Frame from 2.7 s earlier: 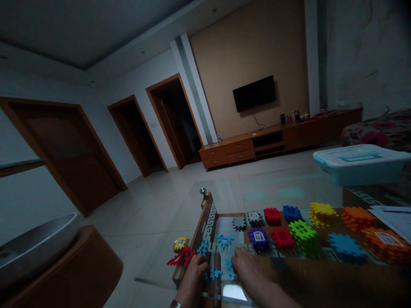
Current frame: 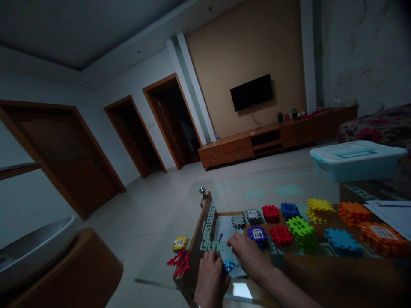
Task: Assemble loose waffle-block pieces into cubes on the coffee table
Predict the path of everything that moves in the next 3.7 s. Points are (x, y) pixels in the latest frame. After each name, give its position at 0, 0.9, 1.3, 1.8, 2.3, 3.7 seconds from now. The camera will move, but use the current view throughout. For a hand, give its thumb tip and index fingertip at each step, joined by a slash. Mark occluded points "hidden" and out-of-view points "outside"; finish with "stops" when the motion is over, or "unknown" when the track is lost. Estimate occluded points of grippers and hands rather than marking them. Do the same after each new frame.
light blue triangular waffle pieces: (228, 266) (226, 266) (225, 265) (226, 265) (227, 263) (232, 248)
left hand: (224, 279)/(224, 269) (219, 272)/(225, 273) (218, 273)/(227, 271) (215, 269)/(224, 270) (222, 271)/(226, 273) (222, 246)/(229, 247)
right hand: (240, 249)/(229, 249) (236, 269)/(229, 263) (234, 269)/(229, 263) (235, 268)/(228, 262) (227, 279)/(226, 263) (217, 275)/(213, 270)

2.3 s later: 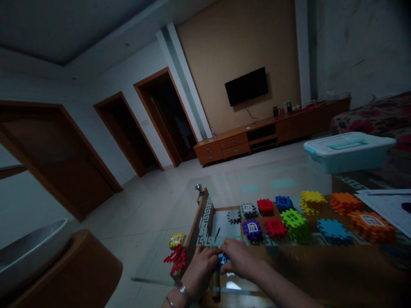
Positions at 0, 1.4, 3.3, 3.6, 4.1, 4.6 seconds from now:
light blue triangular waffle pieces: (222, 258) (227, 243) hidden (234, 236) stops
red triangular waffle pieces: (176, 258) (176, 258) (190, 266) (192, 270) (196, 267) (215, 265)
left hand: (217, 267)/(221, 268) (217, 242)/(224, 242) (191, 302)/(187, 275) (178, 299)/(181, 271) (175, 289)/(183, 278) (202, 278)/(208, 272)
right hand: (221, 275)/(221, 258) (212, 271)/(208, 266) (198, 290)/(183, 281) (206, 290)/(193, 286) (208, 264)/(203, 266) (219, 257)/(212, 258)

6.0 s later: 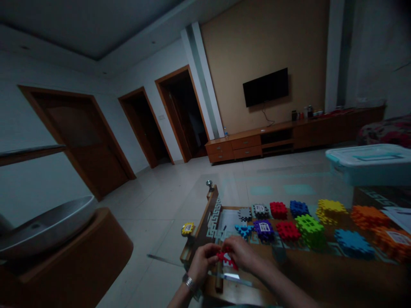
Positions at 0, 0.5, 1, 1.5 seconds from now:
red triangular waffle pieces: (225, 258) (221, 253) (219, 251) (220, 224)
left hand: (222, 262)/(222, 252) (215, 259)/(217, 259) (214, 256)/(217, 257) (214, 225)/(215, 227)

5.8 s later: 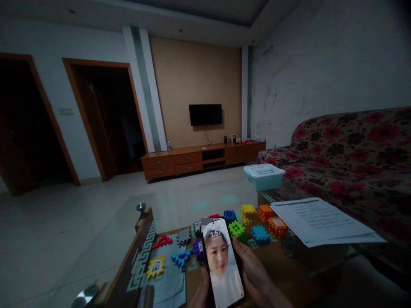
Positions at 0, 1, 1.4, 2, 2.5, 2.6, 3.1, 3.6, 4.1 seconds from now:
smartphone: (222, 263) (223, 264) (223, 265) (224, 264) (221, 263) (220, 263) (220, 263) (221, 262) (230, 269)
left hand: (204, 264)/(229, 264) (210, 266)/(228, 268) (209, 265)/(227, 265) (209, 263)/(227, 261) (209, 264)/(219, 259) (209, 264)/(218, 259) (209, 265)/(218, 260) (209, 265)/(221, 261) (217, 271)/(229, 267)

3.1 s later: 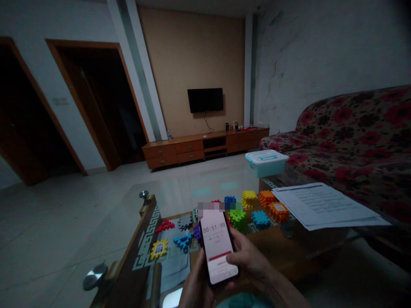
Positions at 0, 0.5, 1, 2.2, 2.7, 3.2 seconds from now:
smartphone: (219, 247) (220, 247) (229, 253) (223, 247) stops
left hand: (207, 249)/(217, 244) (208, 250)/(220, 245) (216, 255)/(228, 250) (213, 250)/(226, 249) (212, 250)/(224, 247) (211, 251)/(222, 248)
right hand: (229, 264)/(215, 231) (225, 250)/(217, 231) (234, 227)/(229, 222) (229, 248)/(219, 224) stops

